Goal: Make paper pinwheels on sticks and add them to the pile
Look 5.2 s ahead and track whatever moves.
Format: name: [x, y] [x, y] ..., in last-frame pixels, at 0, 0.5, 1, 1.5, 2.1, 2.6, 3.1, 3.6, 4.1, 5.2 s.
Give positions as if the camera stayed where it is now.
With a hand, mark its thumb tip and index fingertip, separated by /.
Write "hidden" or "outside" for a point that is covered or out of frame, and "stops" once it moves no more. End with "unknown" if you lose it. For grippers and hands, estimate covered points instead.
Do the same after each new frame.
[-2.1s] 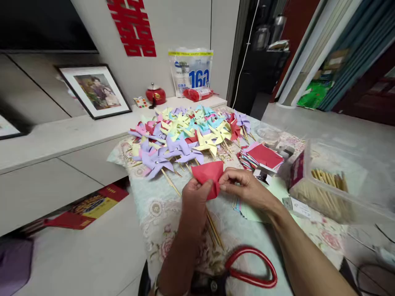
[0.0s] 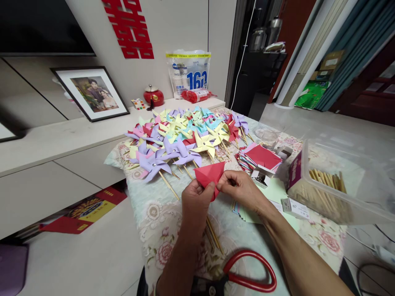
red paper pinwheel: [210, 178] [211, 179] [222, 194] [221, 194] [226, 176] [219, 177] [209, 179] [206, 180] [208, 178] [211, 181]
left hand: [216, 183]/[213, 178] [216, 183]/[215, 178] [224, 196]/[224, 194] [222, 198]/[220, 199] [221, 168]/[222, 169] [223, 178]/[219, 174] [211, 177]/[210, 175] [211, 178]/[210, 179] [214, 179]/[212, 180] [219, 183]/[217, 182]

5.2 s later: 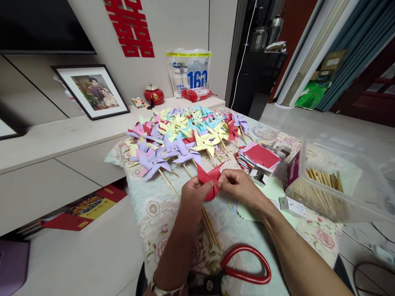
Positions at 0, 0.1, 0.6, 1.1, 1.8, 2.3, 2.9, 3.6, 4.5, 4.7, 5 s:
red paper pinwheel: [210, 179] [210, 179] [211, 180] [213, 180] [212, 194] [215, 195] [221, 177] [212, 181] [206, 181] [204, 181] [203, 181]
left hand: [218, 181]/[216, 180] [217, 182]/[216, 179] [218, 182]/[216, 181] [217, 183]/[216, 183] [212, 197]/[206, 198] [213, 197]/[207, 198] [228, 179]/[225, 174] [216, 180]/[214, 178] [209, 178]/[207, 181] stops
right hand: [220, 186]/[222, 188] [220, 186]/[222, 188] [220, 186]/[222, 189] [221, 176]/[227, 181] [215, 194]/[209, 166] [220, 196]/[209, 167] [224, 178]/[223, 153] [217, 179]/[217, 169] [215, 180]/[216, 164] [218, 180]/[217, 177] [218, 186]/[213, 187]

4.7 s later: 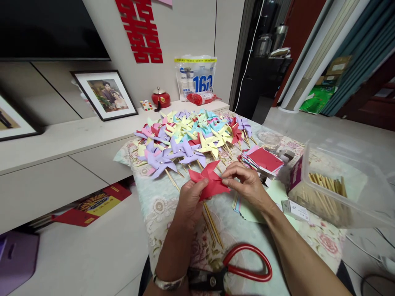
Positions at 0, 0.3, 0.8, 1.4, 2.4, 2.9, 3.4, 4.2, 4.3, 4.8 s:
left hand: [211, 179]/[209, 182] [210, 179]/[210, 181] [216, 182]/[215, 181] [219, 185]/[217, 185] [219, 184]/[216, 185] [217, 180]/[214, 178] stops
right hand: [222, 180]/[221, 178] [222, 186]/[218, 187] [220, 188]/[222, 192] [225, 190]/[225, 191] [226, 174]/[229, 179] [267, 162]/[266, 169] [266, 179]/[262, 182] [264, 176]/[260, 178] [264, 175]/[261, 178] [246, 171]/[250, 176]

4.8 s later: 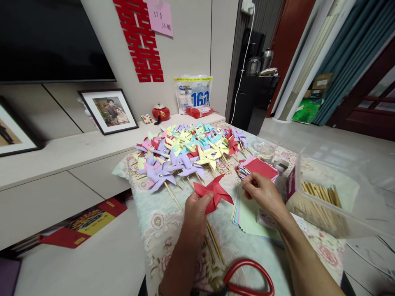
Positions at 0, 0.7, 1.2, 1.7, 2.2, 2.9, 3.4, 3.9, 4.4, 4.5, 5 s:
small metal pin: hidden [228, 189] [218, 193] [219, 193] [219, 193] [219, 193] hidden hidden hidden hidden [219, 192]
left hand: [216, 192]/[212, 193] [215, 192]/[211, 190] [218, 192]/[215, 192] [221, 193]/[218, 192] [221, 194]/[217, 193] [222, 194]/[220, 191] [220, 194]/[218, 194] [220, 194]/[216, 191] [220, 195]/[216, 191] stops
right hand: [243, 182]/[247, 187] [228, 189]/[229, 193] [219, 192]/[219, 197] [220, 191]/[220, 196] [221, 191]/[221, 198] [218, 191]/[223, 192] [217, 193]/[227, 190] [217, 193]/[227, 191] [218, 192]/[227, 191] [218, 193]/[227, 191] [219, 190]/[225, 175]

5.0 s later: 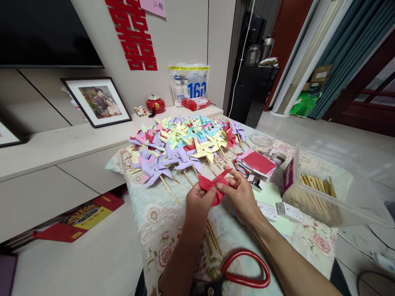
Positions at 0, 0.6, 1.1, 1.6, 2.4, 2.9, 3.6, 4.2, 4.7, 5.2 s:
red paper pinwheel: [215, 185] [215, 187] [217, 190] [230, 182] [232, 186] [231, 207] [239, 194] stops
wooden stick: [209, 243] [209, 243] [209, 243] [209, 243] [196, 206] [209, 168] [222, 179] [228, 183] stops
left hand: [219, 187]/[216, 182] [218, 187]/[216, 183] [222, 191]/[220, 188] [201, 190]/[196, 188] [189, 214]/[190, 218] [214, 172]/[207, 166] [222, 183]/[220, 179] [228, 185]/[228, 184] [228, 185]/[227, 185] [225, 187]/[226, 186]
right hand: [216, 183]/[223, 168] [218, 184]/[222, 184] [216, 190]/[224, 194] [233, 178]/[240, 184] [235, 182]/[237, 184] [238, 203]/[234, 200] [231, 188]/[228, 192] [234, 186]/[231, 190] stops

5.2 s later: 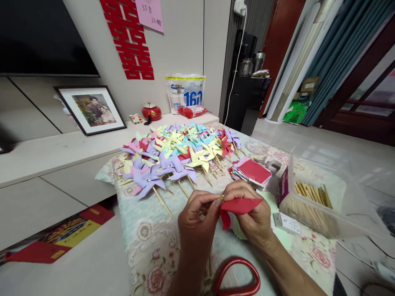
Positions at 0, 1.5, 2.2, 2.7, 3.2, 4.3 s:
red paper pinwheel: [236, 207] [234, 207] [237, 208] [225, 198] [209, 195] [206, 197]
left hand: [220, 200]/[221, 198] [216, 205]/[221, 199] [217, 207]/[224, 202] [225, 210]/[229, 203] [214, 194]/[212, 198] [210, 194]/[205, 203]
right hand: [230, 198]/[224, 203] [231, 199]/[222, 196] [233, 198]/[226, 199] [232, 191]/[228, 191] [227, 190]/[224, 177] [225, 195]/[213, 188]

